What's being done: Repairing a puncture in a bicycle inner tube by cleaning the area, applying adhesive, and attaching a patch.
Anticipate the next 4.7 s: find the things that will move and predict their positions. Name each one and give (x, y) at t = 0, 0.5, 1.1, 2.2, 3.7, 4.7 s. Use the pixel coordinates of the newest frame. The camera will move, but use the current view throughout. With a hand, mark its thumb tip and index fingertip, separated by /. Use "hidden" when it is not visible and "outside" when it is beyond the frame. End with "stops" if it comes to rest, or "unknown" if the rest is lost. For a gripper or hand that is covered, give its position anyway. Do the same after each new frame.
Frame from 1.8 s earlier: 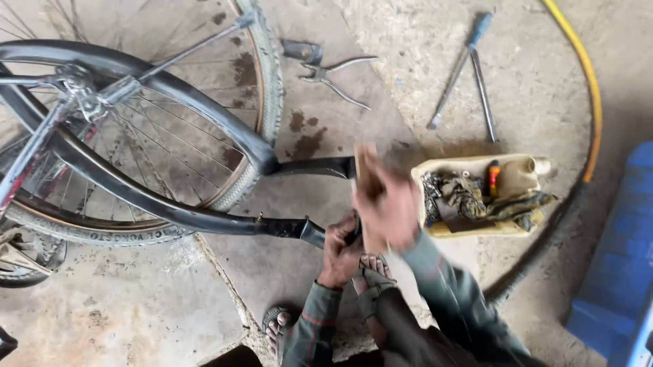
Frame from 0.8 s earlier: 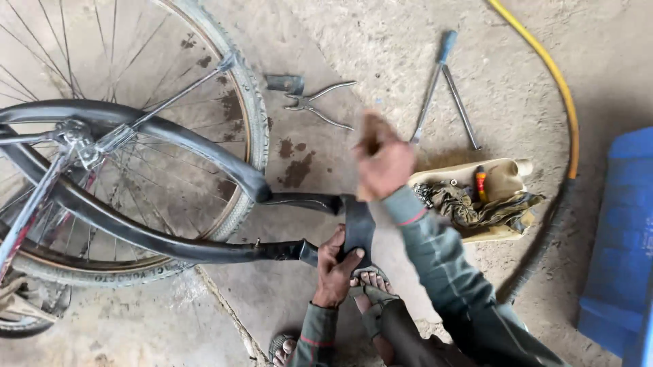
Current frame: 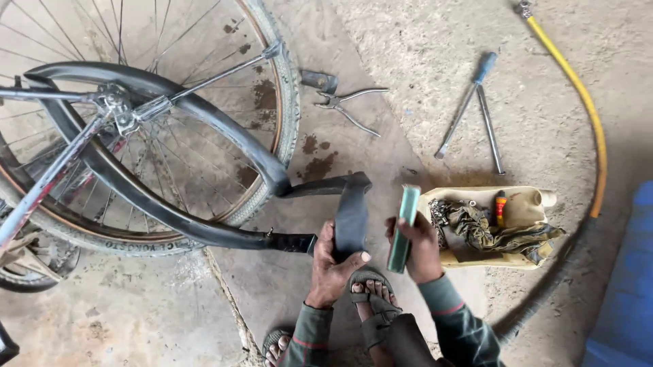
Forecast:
black rubber inner tube: (351, 209) (337, 208) (293, 244) (229, 207) (228, 205) (226, 217)
green-edged sanding block: (403, 228) (401, 223) (457, 236) (460, 254) stops
yellow and red glue tube: (500, 209) (500, 209) (500, 209) (500, 209) (333, 228) (324, 233)
small black glue cap: (501, 194) (501, 194) (501, 194) hidden (288, 233) (278, 236)
left hand: (370, 253)/(355, 228) (353, 246)/(332, 221) (258, 267)/(242, 237) (270, 246)/(237, 220) (264, 249)/(254, 226) (266, 248)/(252, 234)
right hand: (406, 220)/(399, 215) (403, 229)/(408, 217) (459, 246)/(463, 226) (385, 181)/(391, 173) (339, 241)/(328, 237) (340, 249)/(322, 238)

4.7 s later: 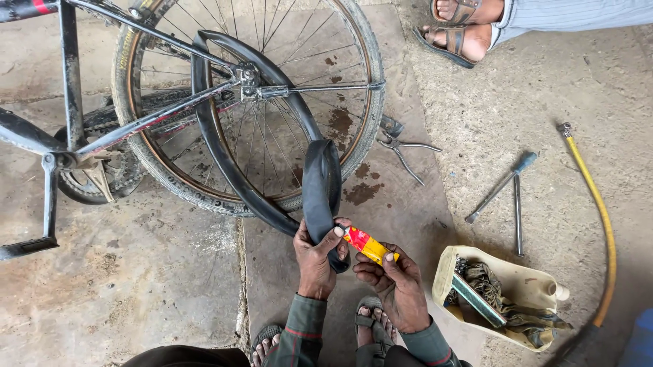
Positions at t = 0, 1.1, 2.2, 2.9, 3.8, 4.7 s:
black rubber inner tube: (318, 194) (318, 190) (319, 187) (330, 185) (335, 185) (340, 185)
yellow and red glue tube: (369, 246) (377, 241) (392, 236) (419, 182) (424, 175) (428, 176)
left hand: (340, 227)/(329, 215) (339, 225)/(327, 206) (344, 221)/(327, 206) (352, 217)/(352, 218) (358, 223)/(360, 215) (365, 223)/(365, 218)
right hand: (390, 253)/(373, 244) (394, 252)/(378, 244) (405, 248)/(391, 238) (417, 187)/(413, 174) (402, 180)/(403, 173) (407, 180)/(407, 170)

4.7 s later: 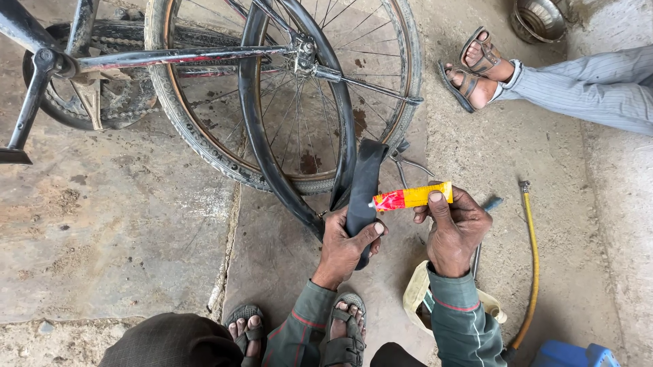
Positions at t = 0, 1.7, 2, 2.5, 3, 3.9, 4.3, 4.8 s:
right hand: (435, 195)/(432, 187) (437, 192)/(434, 184) (437, 193)/(434, 185) (436, 194)/(434, 186) (435, 197)/(435, 189) (423, 202)/(430, 192) stops

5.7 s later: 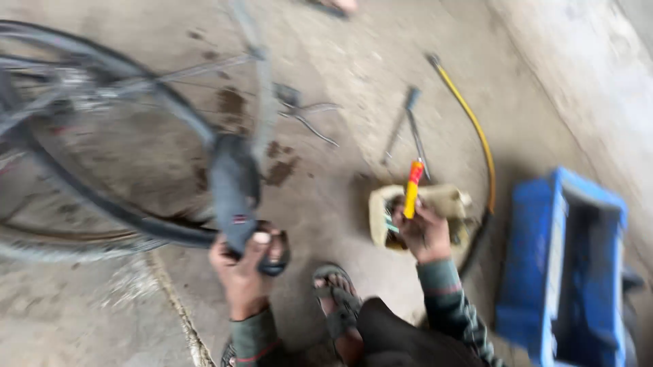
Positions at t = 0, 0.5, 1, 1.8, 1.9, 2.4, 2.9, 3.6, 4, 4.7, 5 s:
black rubber inner tube: (231, 194) (254, 189) (259, 188) (269, 197) (270, 197) (270, 199) (267, 198) (264, 202) (253, 200) (229, 208) (208, 220)
yellow and red glue tube: (413, 188) (381, 211) (378, 211) (378, 211) (378, 211) (378, 211) (378, 211) (378, 211) (378, 211) (386, 217) (314, 256)
left hand: (265, 233)/(256, 212) (282, 227)/(269, 199) (288, 224)/(283, 211) (303, 236)/(296, 233) (302, 236)/(297, 232) (302, 237)/(296, 231) (299, 238)/(294, 231) (296, 244)/(289, 234) (288, 244)/(282, 236) (268, 244)/(255, 233) (254, 243)/(240, 241)
right hand: (420, 206)/(412, 197) (386, 216)/(384, 206) (351, 233)/(341, 212) (302, 263)/(278, 226) (300, 267)/(276, 231) (299, 257)/(275, 224) (300, 267)/(276, 233) (295, 263)/(269, 231) (386, 232)/(388, 217) (386, 219)/(389, 210) (324, 257)/(317, 241)

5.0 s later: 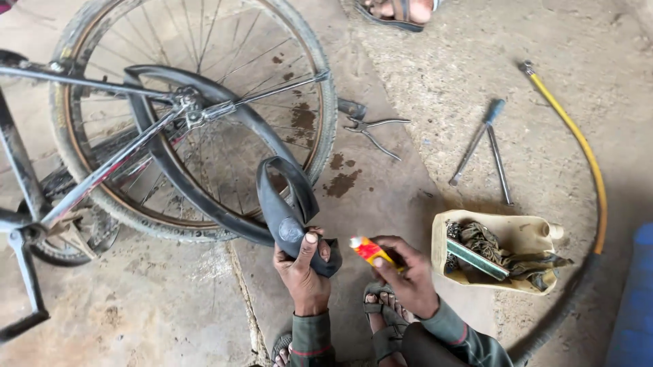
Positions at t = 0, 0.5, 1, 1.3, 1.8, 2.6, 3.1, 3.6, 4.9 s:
black rubber inner tube: (276, 209) (271, 213) (283, 208) (286, 208) (286, 207) (265, 206) (254, 204) (259, 206) (294, 223)
green-edged sanding block: (476, 259) (476, 259) (476, 259) (476, 259) (476, 259) (476, 259) (476, 259) (527, 249) (494, 252)
yellow and red glue tube: (374, 254) (341, 247) (354, 254) (355, 255) (352, 259) (393, 262) (542, 249) (538, 235) (538, 235)
small black glue cap: hidden (315, 245) (321, 245) (322, 242) (327, 242) (390, 230) (568, 244) (560, 231) (560, 231)
left hand: (311, 234)/(302, 230) (310, 235)/(299, 231) (319, 239)/(308, 227) (322, 240)/(309, 228) (321, 239)/(309, 229) (282, 244)/(300, 250) (268, 226)/(296, 244) (272, 234)/(293, 236) (327, 264)/(326, 257)
right hand: (382, 257)/(377, 240) (353, 259)/(347, 239) (354, 260)/(349, 242) (354, 259)/(350, 241) (359, 258)/(348, 245) (395, 258)/(385, 257) (531, 262)/(552, 261) (516, 266)/(521, 257) (487, 239)/(487, 234)

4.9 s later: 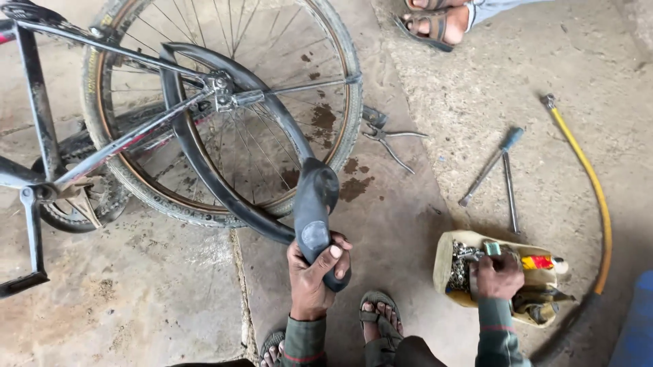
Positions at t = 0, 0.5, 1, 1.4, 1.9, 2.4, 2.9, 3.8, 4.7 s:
black rubber inner tube: (311, 206) (306, 206) (302, 198) (282, 197) (289, 204) (291, 208) (294, 208) (295, 207) (305, 208)
small blue repair patch: hidden (361, 205) (358, 220) (334, 225) (334, 244) (337, 247) (340, 247) (340, 247) (350, 246)
left hand: (337, 248)/(337, 242) (333, 243)/(335, 235) (331, 232)/(335, 229) (314, 230)/(314, 225) (320, 242)/(318, 238) (323, 244)/(319, 239) (327, 246)/(324, 238) (329, 245)/(324, 237) (337, 246)/(333, 239)
right hand: (486, 256)/(487, 252) (372, 221)/(371, 202) (362, 222)/(363, 209) (341, 234)/(338, 214) (343, 250)/(334, 233) (344, 256)/(336, 238) (350, 254)/(340, 237) (349, 254)/(340, 239) (360, 250)/(348, 236)

